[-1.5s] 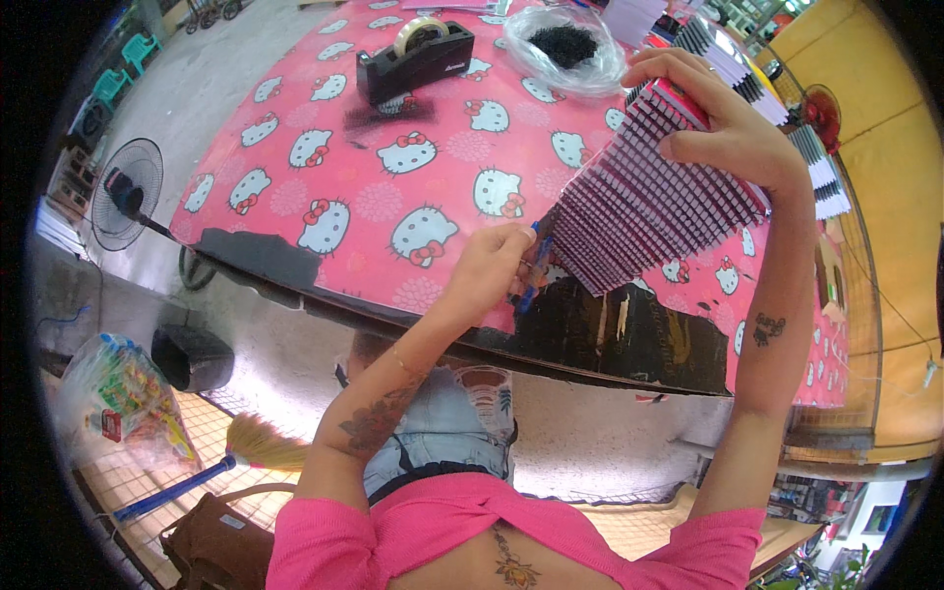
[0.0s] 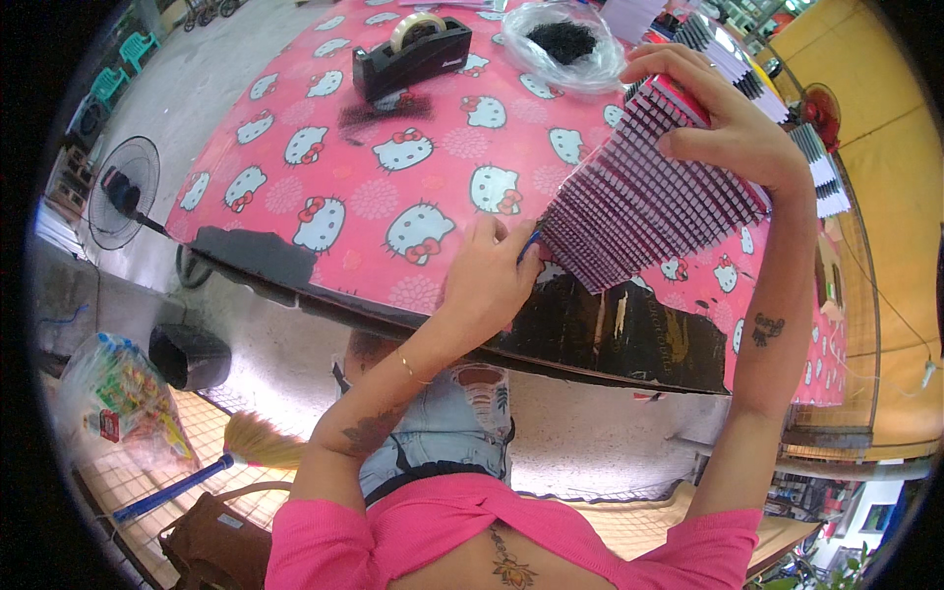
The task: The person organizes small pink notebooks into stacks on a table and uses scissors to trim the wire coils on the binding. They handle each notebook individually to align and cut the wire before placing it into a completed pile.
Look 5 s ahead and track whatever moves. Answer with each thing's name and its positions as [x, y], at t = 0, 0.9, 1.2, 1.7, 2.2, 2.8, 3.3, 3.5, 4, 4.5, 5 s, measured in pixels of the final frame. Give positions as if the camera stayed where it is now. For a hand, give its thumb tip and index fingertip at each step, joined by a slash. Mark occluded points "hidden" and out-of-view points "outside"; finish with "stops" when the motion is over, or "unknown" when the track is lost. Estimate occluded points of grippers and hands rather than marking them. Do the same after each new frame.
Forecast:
blue-handled wire cutters: [528, 245] [520, 260] [521, 265] [520, 242] [522, 242] [513, 260] [510, 248] [509, 260] [511, 256] [480, 222] [450, 188]
left hand: [528, 236]/[524, 237] [516, 237]/[515, 259] [517, 239]/[515, 253] [520, 242]/[506, 244] [515, 237]/[506, 251] [507, 234]/[514, 252] [517, 241]/[506, 253] [509, 232]/[513, 249] [508, 234]/[512, 255] [524, 255]/[507, 254] [445, 204]/[444, 180]
right hand: [674, 140]/[635, 79] [672, 145]/[635, 79] [674, 142]/[637, 80] [671, 142]/[635, 80] [671, 149]/[634, 79] [670, 141]/[635, 79] [672, 137]/[636, 77] [671, 137]/[636, 78] [675, 143]/[638, 78] [668, 141]/[635, 74] [801, 52]/[746, 19]

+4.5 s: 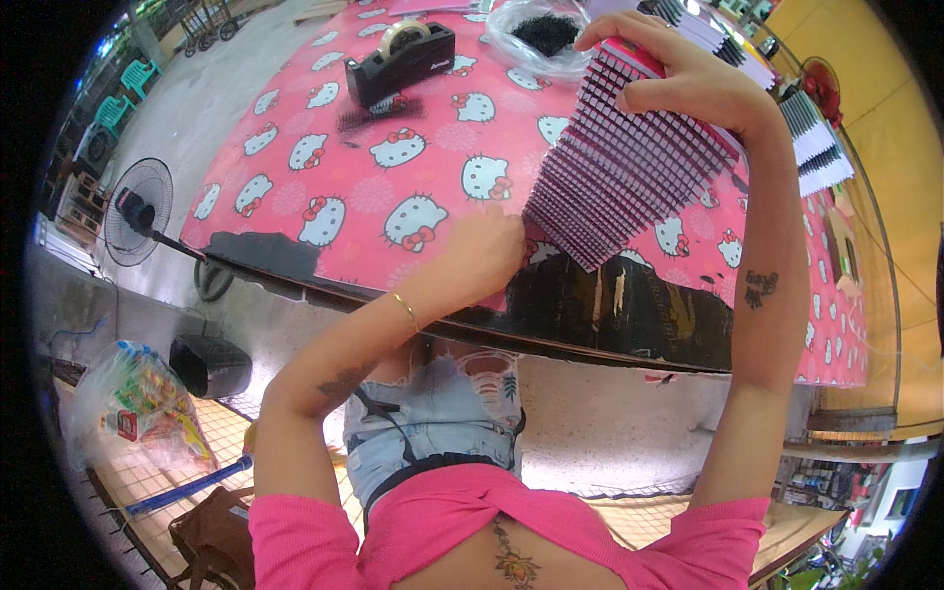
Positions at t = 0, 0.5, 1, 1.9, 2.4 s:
blue-handled wire cutters: [472, 209] [440, 180] [407, 180] [380, 184] [370, 192]
left hand: [516, 238]/[500, 240] [437, 196]/[434, 173] [417, 194]/[410, 162] [389, 196]/[376, 166] [379, 217]/[379, 173]
right hand: [627, 101]/[590, 45] outside [659, 247]/[668, 231] [669, 256]/[679, 263] [676, 288]/[684, 272]

